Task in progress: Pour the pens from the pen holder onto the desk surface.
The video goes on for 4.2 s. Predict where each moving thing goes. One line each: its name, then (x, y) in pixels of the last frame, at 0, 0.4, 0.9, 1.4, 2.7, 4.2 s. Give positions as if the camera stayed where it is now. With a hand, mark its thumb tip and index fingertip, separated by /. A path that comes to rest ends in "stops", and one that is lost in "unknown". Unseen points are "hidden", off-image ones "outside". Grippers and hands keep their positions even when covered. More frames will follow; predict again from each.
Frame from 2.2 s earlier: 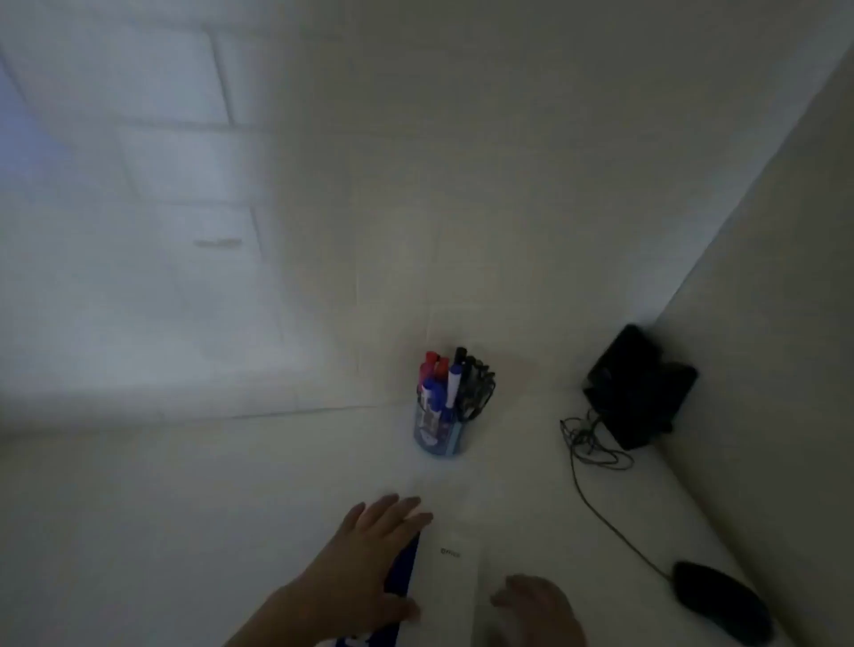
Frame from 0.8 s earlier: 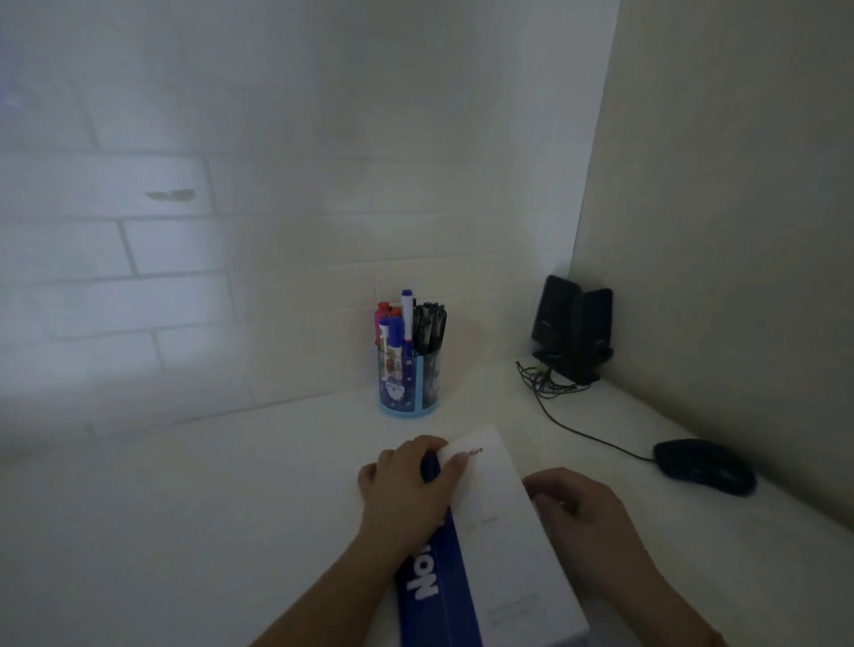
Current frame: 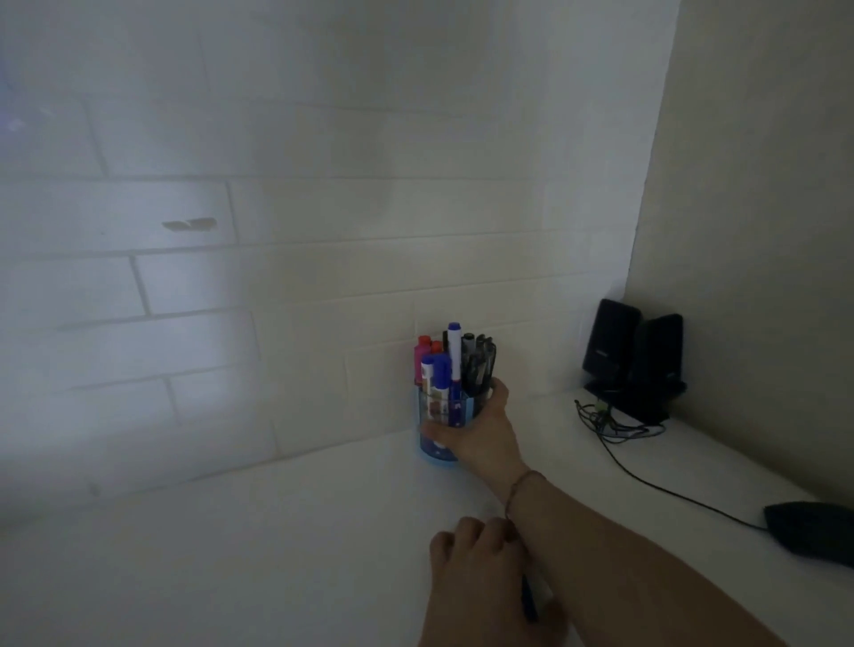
light blue pen holder: (451, 424) (519, 407) (549, 381) (566, 378) (642, 447) (550, 410)
blue and white notebook: (540, 607) (540, 607) (540, 607) (540, 607) (540, 607) outside
slim blue and white marker: (455, 367) (459, 428) hidden hidden (520, 501) (520, 501)
pink marker: (422, 363) (445, 382) (477, 408) (512, 437) (540, 461) (540, 461)
bunch of assorted pens and markers: (467, 365) (471, 406) (478, 453) (411, 480) stops
left hand: (557, 623)/(537, 604) (493, 520)/(456, 460) (513, 531)/(444, 452) (511, 530)/(468, 469) (511, 516)/(524, 495) (511, 519)/(524, 490)
right hand: (420, 432)/(473, 377) (519, 451)/(511, 366) (582, 421)/(517, 382) (603, 413)/(540, 364) (655, 507)/(626, 409) (599, 645)/(609, 555)

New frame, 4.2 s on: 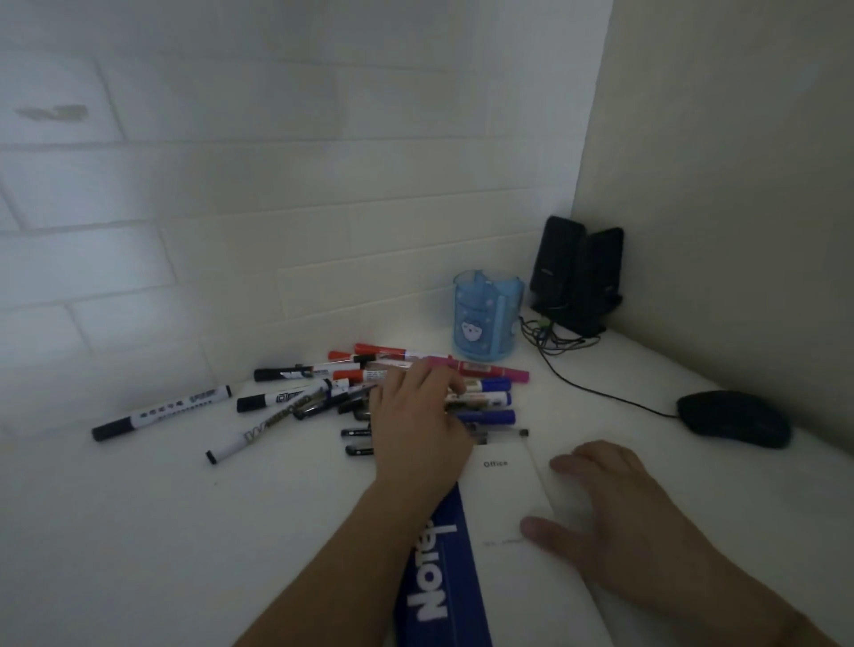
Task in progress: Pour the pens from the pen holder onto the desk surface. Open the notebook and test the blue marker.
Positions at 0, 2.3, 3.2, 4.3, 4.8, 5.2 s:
blue and white notebook: (491, 554) (447, 603) (444, 622) stops
slim blue and white marker: (474, 418) (474, 418) (474, 418) (551, 464) (550, 454) (573, 437)
left hand: (447, 423)/(460, 395) (354, 431)/(391, 416) (479, 495)/(451, 493) (514, 505)/(522, 496) (502, 495)/(503, 491) (497, 497)/(491, 479)
right hand: (519, 518)/(536, 447) (420, 625)/(435, 512) (511, 478)/(508, 443) (499, 489)/(503, 472) (534, 476)/(520, 455) (574, 444)/(541, 436)

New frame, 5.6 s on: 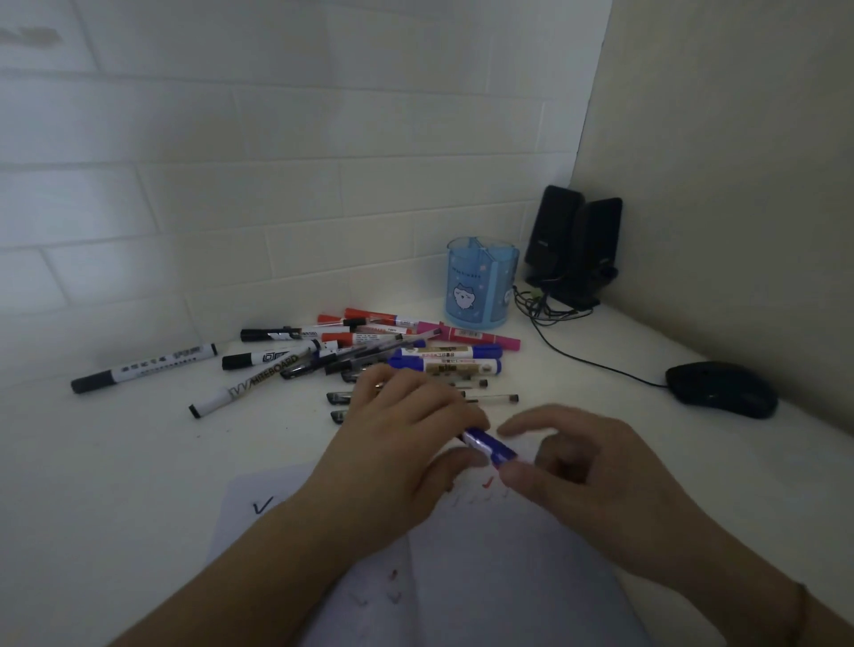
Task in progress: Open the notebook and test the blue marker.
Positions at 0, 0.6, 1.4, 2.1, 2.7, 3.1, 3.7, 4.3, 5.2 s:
slim blue and white marker: (474, 438) (552, 471) (577, 459) (572, 461) (542, 479) (579, 444) (574, 449) (553, 438) (502, 420)
left hand: (481, 445)/(486, 420) (509, 476)/(515, 471) (419, 505)/(436, 464) (469, 564)/(439, 503) (454, 579)/(447, 503) (461, 566)/(456, 482) (447, 464)/(456, 430) (468, 444)/(494, 413) (473, 439)/(476, 404)
right hand: (497, 457)/(492, 433) (498, 477)/(508, 469) (485, 498)/(502, 484) (492, 494)/(524, 501) (469, 499)/(493, 507) (499, 465)/(521, 458) (530, 451)/(511, 433) (547, 441)/(503, 431) (568, 414)/(571, 410)

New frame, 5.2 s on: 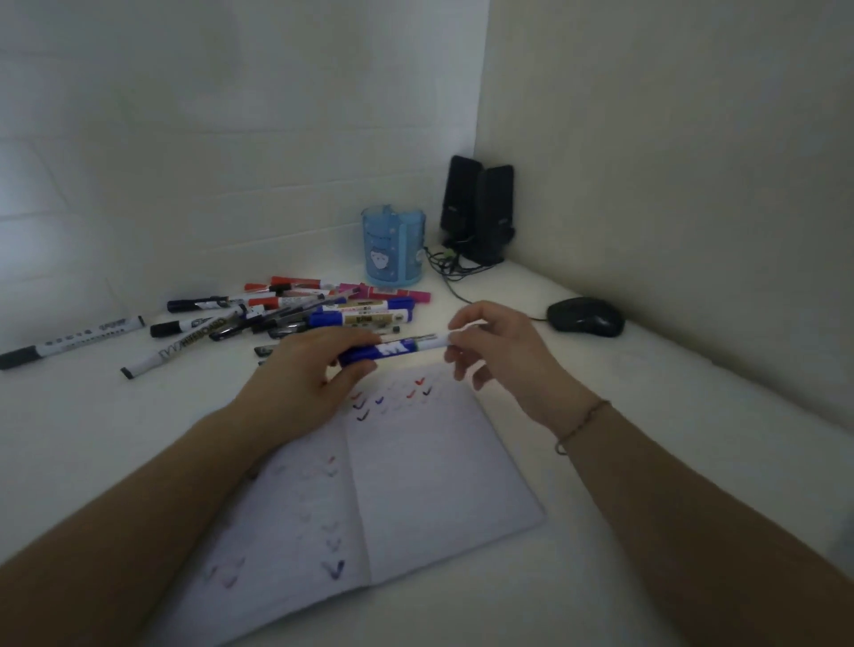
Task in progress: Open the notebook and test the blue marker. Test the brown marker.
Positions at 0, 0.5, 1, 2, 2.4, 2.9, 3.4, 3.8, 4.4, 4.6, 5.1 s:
slim blue and white marker: (400, 347) (807, 446) outside hidden hidden hidden hidden hidden hidden hidden hidden
blue-capped marker with gold label: (360, 317) (360, 317) (360, 317) (360, 317) (360, 317) (374, 294) (410, 349) (445, 392) (469, 394) (467, 398) (463, 360)
left hand: (374, 361)/(379, 337) (718, 463)/(714, 378) outside (416, 428)/(403, 386) (426, 428)/(403, 404) (390, 487)/(427, 441) (402, 378)/(400, 368) (430, 418)/(434, 404) (382, 387)/(394, 342) (393, 397)/(397, 359) (387, 391)/(398, 354)
right hand: (449, 335)/(449, 331) outside outside (422, 349)/(414, 332) (417, 324)/(409, 307) (415, 291)/(415, 293) (428, 336)/(438, 338) (406, 398)/(426, 396) (415, 410)/(443, 420) (412, 420)/(439, 425) (433, 377)/(439, 373)

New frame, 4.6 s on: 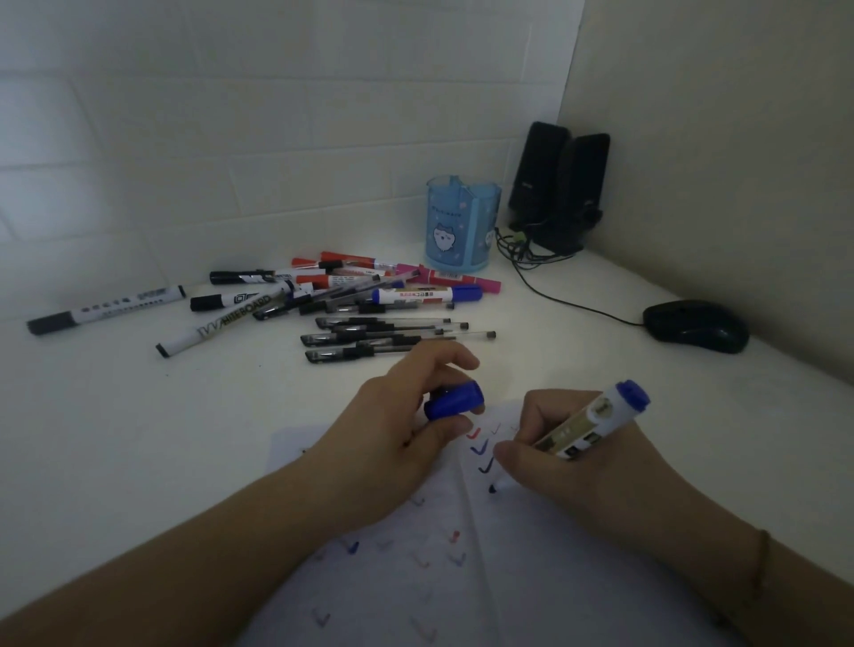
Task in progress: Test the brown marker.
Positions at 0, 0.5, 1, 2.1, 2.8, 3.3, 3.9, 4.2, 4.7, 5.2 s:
blue-capped marker with gold label: (576, 432) (605, 392) (568, 385) (540, 400) (546, 410) (513, 371) outside outside hidden hidden
left hand: (470, 415)/(484, 370) (463, 406)/(487, 365) (462, 389)/(490, 362) (478, 392)/(490, 376) (484, 413)/(490, 402) (487, 420)/(472, 343) outside outside (799, 614)/(739, 488) (498, 406)/(474, 398)
right hand: (491, 446)/(529, 459) (547, 407)/(545, 398) (560, 389)/(529, 383) (526, 406)/(503, 382) (527, 415)/(507, 399) (577, 356)/(573, 343) outside outside outside (497, 323)/(478, 307)

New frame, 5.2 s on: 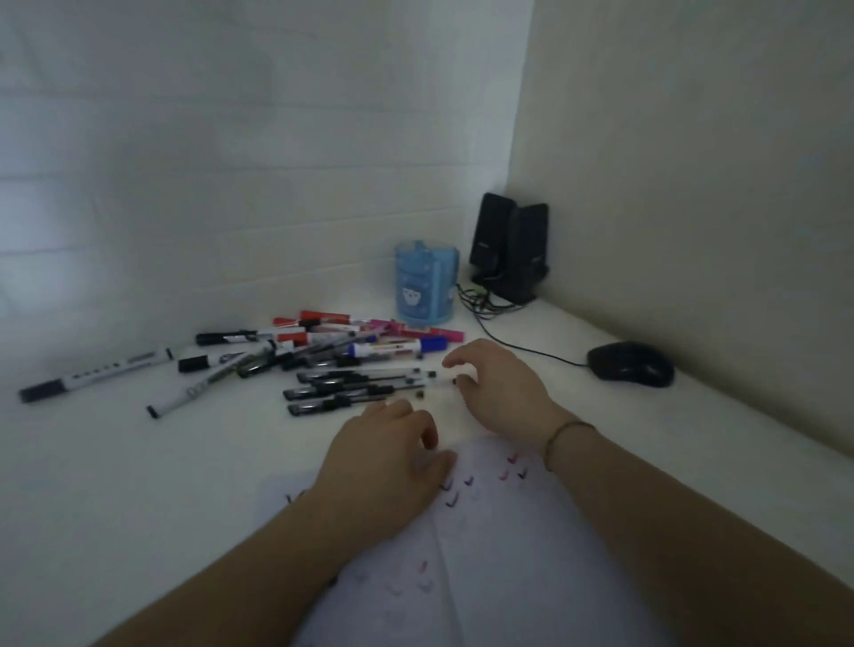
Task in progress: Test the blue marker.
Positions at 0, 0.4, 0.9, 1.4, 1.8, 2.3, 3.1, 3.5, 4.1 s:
blue-capped marker with gold label: (398, 347) (410, 352) (448, 367) (526, 438) (546, 438) (528, 469) (547, 410) (520, 416) (521, 409)
left hand: (459, 444)/(439, 439) (463, 443)/(448, 428) (455, 392)/(464, 406) (478, 445)/(501, 430) (415, 400)/(438, 377) (450, 412)/(465, 366) (463, 423)/(465, 399) (464, 417)/(475, 412) (469, 404)/(475, 412)
right hand: (458, 370)/(441, 356) (440, 347)/(443, 329) (440, 458)/(447, 441) (484, 425)/(496, 431) (479, 455)/(492, 460) (451, 490)/(484, 497) (523, 402)/(500, 414) (504, 411)/(481, 415) (476, 414)/(479, 410)

